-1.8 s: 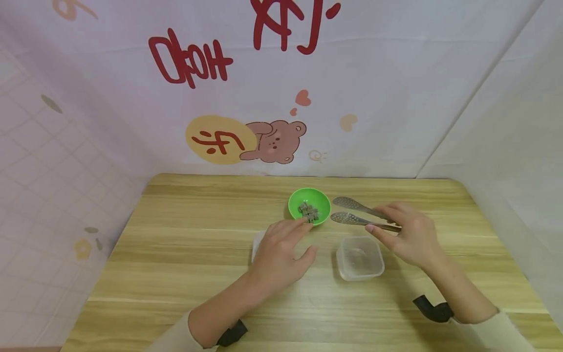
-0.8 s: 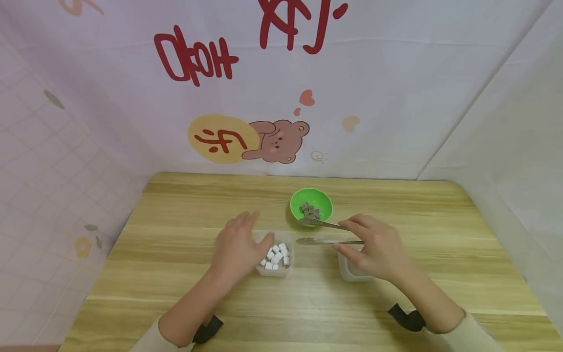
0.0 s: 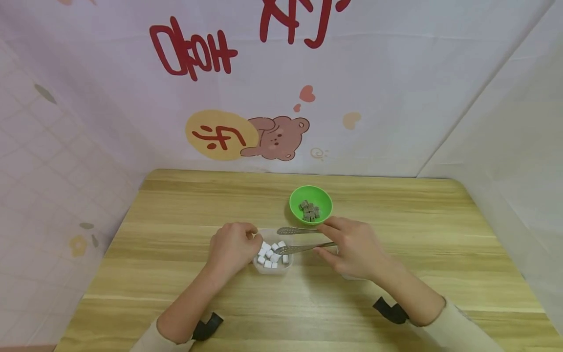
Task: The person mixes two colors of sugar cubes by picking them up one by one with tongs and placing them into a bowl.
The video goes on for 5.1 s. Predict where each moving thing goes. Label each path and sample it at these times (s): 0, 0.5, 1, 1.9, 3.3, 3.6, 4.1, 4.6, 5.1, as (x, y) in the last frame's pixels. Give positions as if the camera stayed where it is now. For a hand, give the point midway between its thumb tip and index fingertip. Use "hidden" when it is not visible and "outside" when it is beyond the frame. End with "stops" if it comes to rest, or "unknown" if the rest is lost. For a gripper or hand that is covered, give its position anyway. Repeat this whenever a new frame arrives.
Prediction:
metal tongs: (310, 240) (302, 236) (298, 241) (292, 244) (339, 203) (334, 200) (317, 210) (297, 232) (294, 244)
right hand: (316, 241) (312, 241) (309, 244) (307, 246) (343, 207) (343, 204) (326, 214) (306, 234) (303, 247)

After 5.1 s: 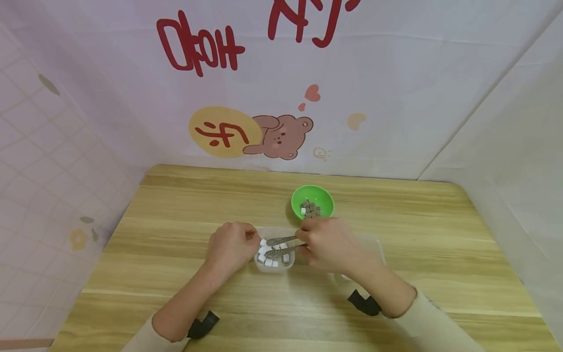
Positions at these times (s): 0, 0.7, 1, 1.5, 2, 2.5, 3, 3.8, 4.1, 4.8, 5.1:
metal tongs: (296, 243) (290, 248) (289, 251) (289, 252) (296, 247) (324, 213) (340, 203) (311, 228) (303, 237) (293, 242) (291, 243)
white sugar cube: (270, 252) (270, 252) (270, 252) (270, 254) (268, 249) (292, 208) (313, 211) stops
right hand: (305, 247) (303, 251) (304, 254) (304, 253) (306, 251) (332, 219) (347, 209) (321, 231) (310, 240) (301, 247) (300, 247)

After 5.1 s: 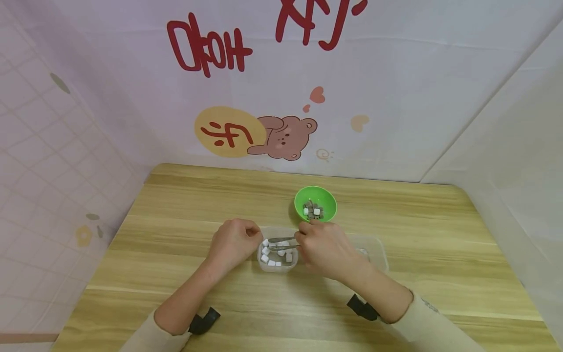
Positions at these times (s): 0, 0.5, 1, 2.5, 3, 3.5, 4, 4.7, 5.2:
metal tongs: (295, 242) (295, 243) (303, 237) (354, 209) (334, 218) (310, 231) (297, 240) (292, 244) (291, 243)
white sugar cube: (272, 244) (272, 244) (273, 238) (321, 203) stops
right hand: (304, 246) (304, 246) (312, 241) (362, 212) (342, 222) (319, 237) (306, 244) (300, 250) (303, 250)

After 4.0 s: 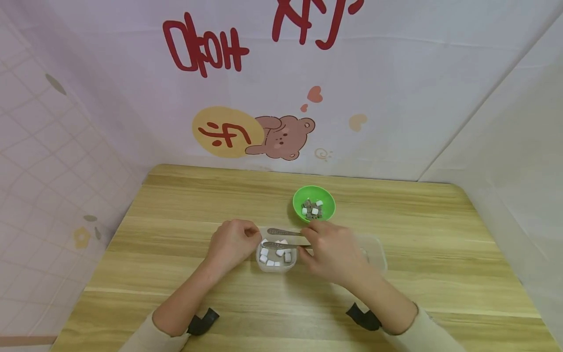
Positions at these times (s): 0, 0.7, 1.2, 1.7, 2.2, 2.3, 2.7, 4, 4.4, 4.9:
metal tongs: (296, 240) (291, 244) (289, 243) (288, 245) (295, 243) (300, 238) (337, 205) (321, 223) (305, 236) (296, 245)
white sugar cube: (264, 242) (264, 242) (264, 242) (264, 242) (265, 238) (269, 232) (308, 192) hidden (303, 212) (303, 212)
right hand: (305, 244) (298, 250) (301, 250) (301, 252) (303, 246) (309, 240) (346, 210) (330, 227) (314, 240) (303, 250)

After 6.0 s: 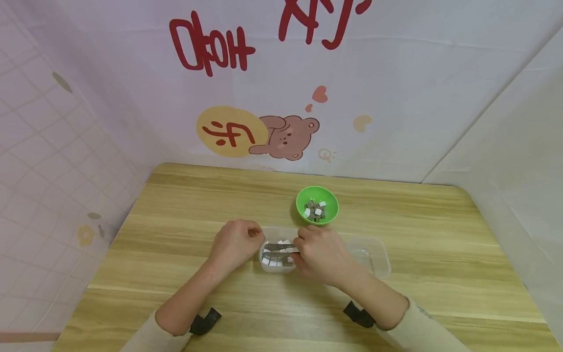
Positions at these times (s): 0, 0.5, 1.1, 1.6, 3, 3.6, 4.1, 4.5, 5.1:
metal tongs: (294, 250) (312, 232) (350, 207) (346, 211) (296, 247) (293, 250) (293, 248) (294, 246) (302, 237)
white sugar cube: (267, 250) (281, 228) (319, 205) stops
white sugar cube: (266, 261) (266, 261) (266, 261) (266, 261) (266, 261) (265, 259) (264, 257) (274, 243) (286, 225)
right hand: (301, 255) (320, 236) (358, 213) (356, 217) (303, 251) (299, 256) (301, 253) (302, 250) (312, 242)

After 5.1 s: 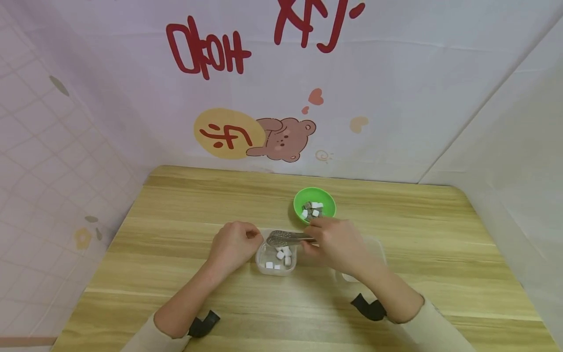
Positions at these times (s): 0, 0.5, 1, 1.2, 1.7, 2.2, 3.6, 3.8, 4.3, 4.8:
metal tongs: (299, 238) (326, 213) (353, 206) (352, 206) (339, 212) (323, 221) (293, 254) (291, 252) (294, 247) (309, 230)
white sugar cube: (283, 226) (294, 210) (325, 210) stops
white sugar cube: (269, 265) (269, 265) (269, 265) (269, 265) (269, 265) (269, 265) hidden (266, 261) (267, 255) (279, 233)
right hand: (308, 243) (338, 220) (363, 213) (364, 213) (351, 219) (333, 226) (302, 257) (299, 258) (305, 253) (320, 232)

